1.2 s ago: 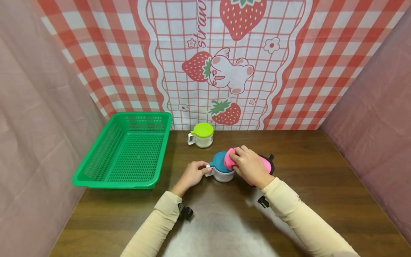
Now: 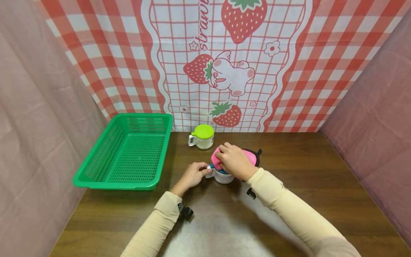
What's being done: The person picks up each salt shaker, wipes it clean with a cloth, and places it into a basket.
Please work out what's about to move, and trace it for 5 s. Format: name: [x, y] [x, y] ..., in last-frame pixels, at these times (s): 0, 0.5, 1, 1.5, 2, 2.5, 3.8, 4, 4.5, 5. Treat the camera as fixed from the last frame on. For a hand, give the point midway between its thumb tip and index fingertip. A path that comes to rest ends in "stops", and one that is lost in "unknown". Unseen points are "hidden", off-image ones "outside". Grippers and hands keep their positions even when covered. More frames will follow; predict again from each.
pink cloth with black trim: [236, 159] [236, 156] [240, 154] [248, 157] [252, 161] [253, 167] [244, 166] [242, 165] [238, 165] [234, 162]
right hand: [222, 158] [222, 153] [226, 149] [234, 150] [239, 154] [239, 158] [229, 165] [228, 164] [225, 161] [221, 159]

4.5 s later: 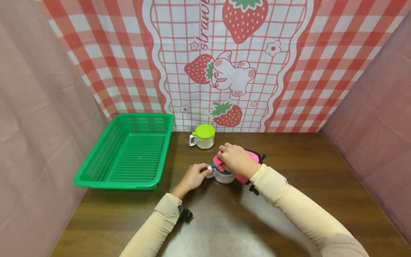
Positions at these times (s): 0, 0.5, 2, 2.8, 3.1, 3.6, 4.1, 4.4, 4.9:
pink cloth with black trim: [238, 165] [235, 162] [252, 165] [254, 172] [252, 174] [247, 174] [239, 168] [237, 165] [240, 162]
right hand: [226, 161] [222, 158] [238, 156] [242, 161] [239, 164] [231, 166] [225, 163] [224, 161] [228, 155]

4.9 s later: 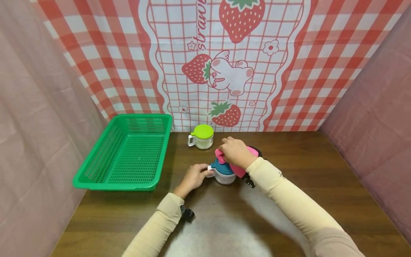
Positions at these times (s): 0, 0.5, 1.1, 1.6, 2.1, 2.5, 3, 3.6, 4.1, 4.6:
pink cloth with black trim: [238, 161] [247, 165] [250, 179] [252, 180] [255, 182] [259, 182] [265, 182] [270, 182] [272, 181] [275, 182]
right hand: [227, 155] [234, 156] [238, 167] [243, 167] [246, 165] [249, 165] [257, 163] [262, 163] [265, 163] [268, 164]

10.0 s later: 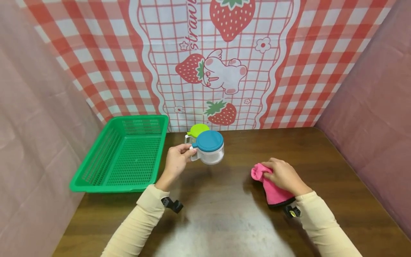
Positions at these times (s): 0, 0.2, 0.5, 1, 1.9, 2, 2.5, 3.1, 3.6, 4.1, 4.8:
salt shaker with blue lid: [210, 147] [207, 145] [204, 141] [194, 137] [177, 130] [174, 130] [165, 127] [153, 125] [145, 118] [142, 121] [137, 125]
left hand: [200, 147] [197, 146] [193, 143] [184, 138] [168, 133] [165, 132] [155, 130] [145, 128] [139, 122] [136, 124] [132, 127]

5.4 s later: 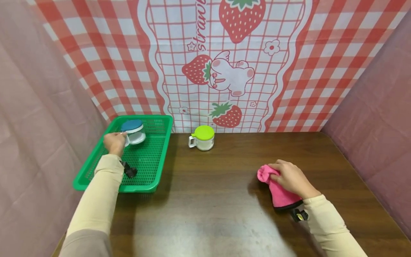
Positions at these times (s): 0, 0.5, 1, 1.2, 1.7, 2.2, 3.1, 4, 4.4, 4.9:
left hand: [129, 134] [126, 135] [126, 136] [125, 136] [127, 141] [124, 142] [121, 140] [123, 124] [132, 120] [138, 116]

